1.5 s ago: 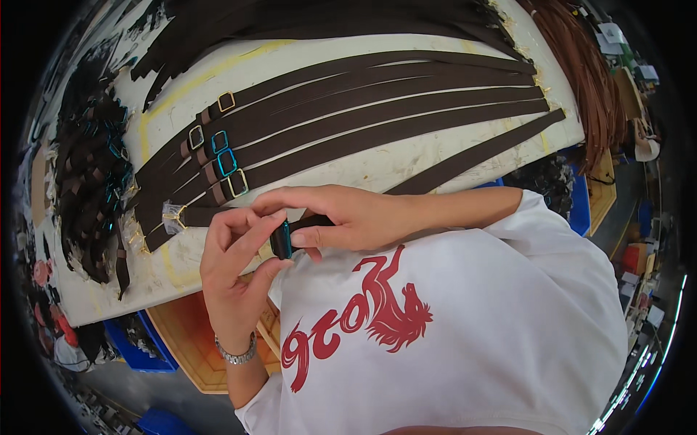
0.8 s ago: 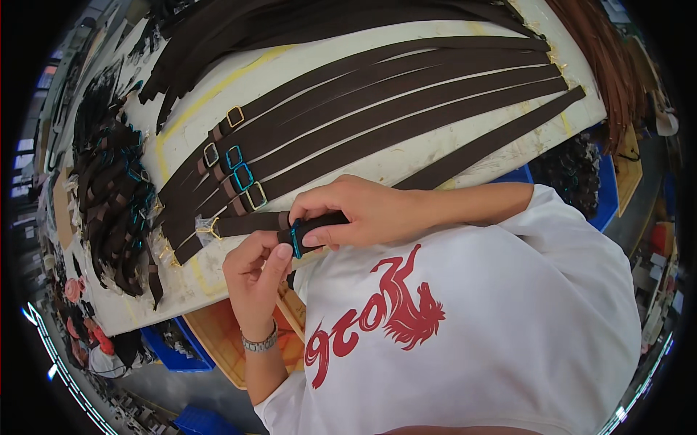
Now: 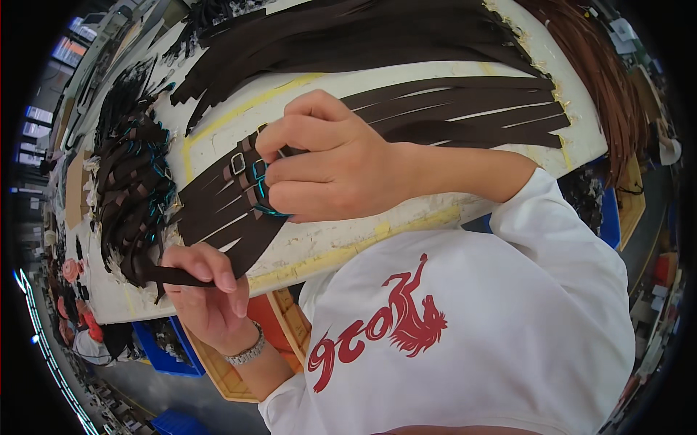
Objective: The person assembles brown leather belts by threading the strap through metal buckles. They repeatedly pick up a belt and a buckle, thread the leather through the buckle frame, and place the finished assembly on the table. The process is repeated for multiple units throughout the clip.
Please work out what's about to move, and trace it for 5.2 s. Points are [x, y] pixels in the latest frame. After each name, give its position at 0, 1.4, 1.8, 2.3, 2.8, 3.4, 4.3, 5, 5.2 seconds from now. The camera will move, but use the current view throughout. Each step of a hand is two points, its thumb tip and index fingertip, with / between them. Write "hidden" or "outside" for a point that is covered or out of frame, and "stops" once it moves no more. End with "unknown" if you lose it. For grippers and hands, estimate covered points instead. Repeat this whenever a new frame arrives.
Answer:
long brown strap: [253, 241] [428, 188] [429, 193] [426, 195] [424, 196] [414, 196] [419, 195] stops
short brown strap with teal buckle: [268, 209] [337, 281] [330, 278] [335, 290] [330, 284] [330, 296] [332, 291] [331, 288] [337, 294]
left hand: [185, 287]/[205, 271] [323, 287]/[328, 292] [309, 289]/[316, 297] [327, 293]/[333, 303] [323, 287]/[328, 299] [321, 294]/[325, 296] [326, 294]/[329, 293] [312, 291]/[309, 276] [330, 288]/[326, 271]
right hand: [298, 209]/[293, 197] [335, 276]/[334, 283] [334, 274]/[331, 276] [342, 283]/[339, 277] [350, 291]/[332, 271] [355, 310]/[322, 282] [355, 304]/[328, 277] [353, 305]/[329, 279] [355, 310]/[332, 287]

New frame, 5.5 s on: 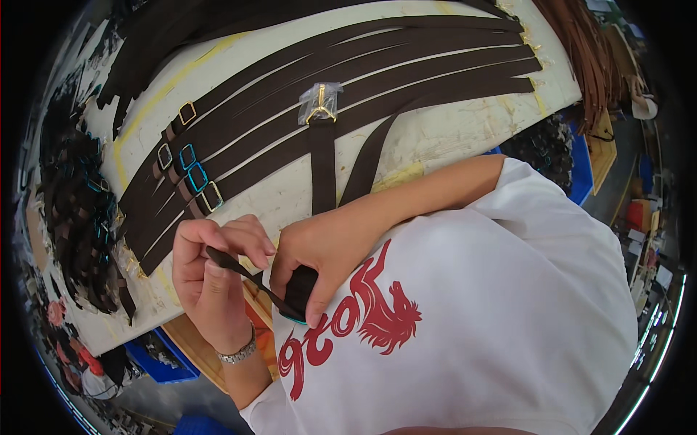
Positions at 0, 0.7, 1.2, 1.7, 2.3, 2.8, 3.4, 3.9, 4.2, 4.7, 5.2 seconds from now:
long brown strap: [366, 165] [268, 212] [254, 203] [215, 220] [293, 212] [295, 212] [302, 223] [321, 138] [333, 133] [319, 155] [307, 125]
short brown strap with teal buckle: [294, 310] [280, 227] [241, 196] [256, 188] [254, 162] [263, 195] [275, 213] [280, 231] [279, 217] [295, 224] [276, 220]
left hand: [218, 266]/[231, 255] [255, 230]/[264, 225] [229, 212]/[238, 204] [225, 225]/[225, 212] [262, 222]/[269, 220] [270, 225]/[279, 228] [263, 218]/[273, 223] [253, 205]/[268, 216] [268, 212]/[266, 216] [251, 225]/[229, 206] [227, 240]/[229, 248]
right hand: [316, 323]/[284, 299] [307, 195]/[270, 185] [247, 151]/[235, 132] [227, 133]/[211, 155] [236, 217]/[243, 211] [224, 166]/[221, 190] [228, 155]/[234, 197] [229, 161]/[233, 205] [249, 165]/[242, 200] [253, 184]/[258, 212] [299, 225]/[271, 186]

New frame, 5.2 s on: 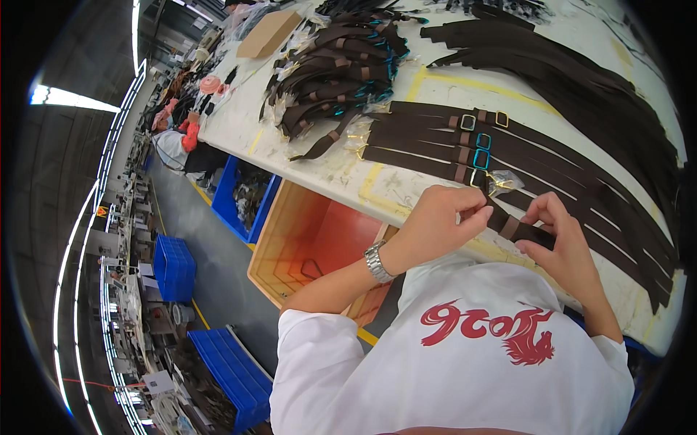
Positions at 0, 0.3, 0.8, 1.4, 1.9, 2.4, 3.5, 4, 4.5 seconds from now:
long brown strap: [579, 207] [589, 193] [577, 205] [583, 239] [580, 260] [573, 266] [589, 246] [532, 254] [569, 260]
short brown strap with teal buckle: [517, 231] [519, 217] [475, 233] [450, 233] [449, 223] [436, 210] [439, 237] [439, 224] [445, 195]
left hand: [485, 207]/[474, 212] [481, 206]/[472, 213] [475, 192]/[464, 209] [469, 238]/[464, 220] [473, 224]/[469, 210] [477, 234]/[500, 192] [479, 261]/[483, 230] [411, 202]/[395, 209] [367, 157]/[350, 169]
right hand: [520, 247]/[532, 213] [530, 243]/[549, 221] [502, 253]/[514, 247] [507, 252]/[517, 252] [523, 252]/[501, 235] [502, 212]/[502, 242] [500, 268]/[511, 253] [556, 282]/[560, 288] unknown

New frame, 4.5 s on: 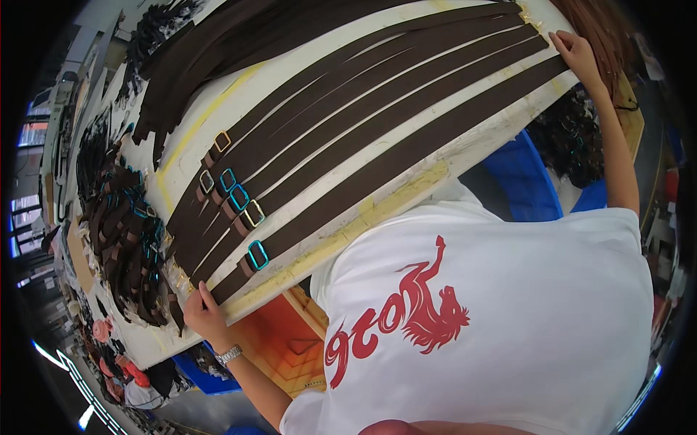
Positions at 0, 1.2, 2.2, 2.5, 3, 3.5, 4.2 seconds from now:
long brown strap: [403, 156] [411, 144] stops
short brown strap with teal buckle: [248, 263] [261, 239] stops
long brown strap: hidden outside outside [222, 49] [286, 76] [317, 123] [338, 155]
short brown strap with teal buckle: [174, 307] [174, 307] [174, 307] [174, 307] [174, 307] [174, 307] [174, 289]
left hand: [200, 283]/[204, 302] [238, 257]/[235, 255] [246, 119]/[275, 62] [84, 165]/[84, 138] [128, 243]/[130, 230] [210, 209]/[213, 199] [163, 284]/[160, 289]
right hand: [548, 35]/[556, 43] outside outside outside/[391, 14] outside outside [244, 227]/[261, 246]

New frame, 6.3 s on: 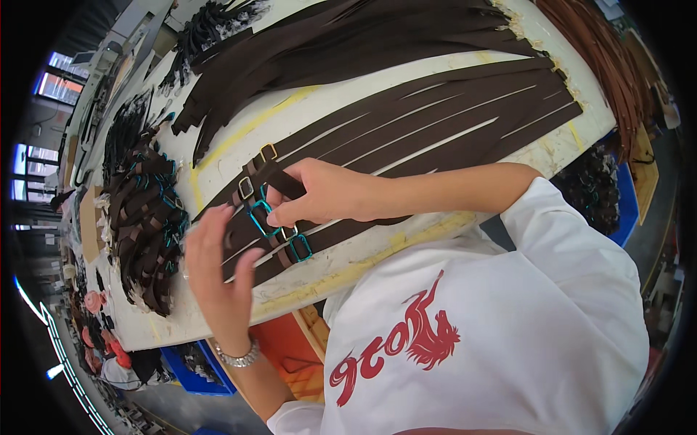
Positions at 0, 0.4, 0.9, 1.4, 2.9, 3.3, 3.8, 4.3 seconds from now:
long brown strap: [463, 154] [462, 155] [423, 221] [452, 187] [441, 203] [442, 195] [249, 208] [410, 152]
short brown strap with teal buckle: [261, 217] [276, 222] [275, 238] [297, 252] [347, 294] [336, 277] [216, 236] [319, 239]
left hand: [248, 249]/[224, 213] [292, 239]/[266, 204] [284, 254]/[257, 218] [314, 268]/[286, 234] [359, 315]/[342, 281] [346, 296]/[330, 262] [179, 270]/[185, 239] [300, 284]/[297, 280]
right hand: [270, 226]/[277, 214] [287, 232]/[291, 218] [300, 217]/[314, 247] [311, 247]/[325, 264] [365, 299]/[380, 308] [352, 287]/[361, 298] [258, 259]/[241, 226] [344, 247]/[328, 228]

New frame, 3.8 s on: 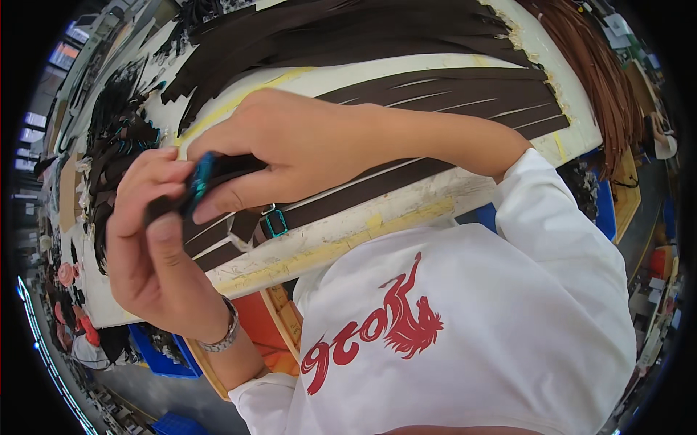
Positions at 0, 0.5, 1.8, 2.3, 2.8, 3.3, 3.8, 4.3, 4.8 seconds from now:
long brown strap: [234, 166] [395, 137] [444, 157] [439, 177] [423, 179] [426, 184] stops
short brown strap with teal buckle: [200, 185] [298, 214] [301, 252] [332, 295] [323, 290] [328, 295] [337, 300] [334, 292] [332, 292]
left hand: [158, 219]/[168, 189] [274, 258]/[272, 253] [283, 261]/[290, 261] [324, 303]/[326, 306] [321, 295]/[324, 305] [323, 304]/[324, 302] [328, 300]/[331, 299] [322, 297]/[327, 297] [326, 293]/[326, 289]
right hand: [236, 222]/[223, 187] [320, 225]/[306, 205] [309, 252]/[315, 269] [337, 286]/[344, 286] [350, 305]/[315, 280] [351, 306]/[321, 282] [358, 307]/[325, 284] [357, 305]/[325, 279] [354, 302]/[324, 279]

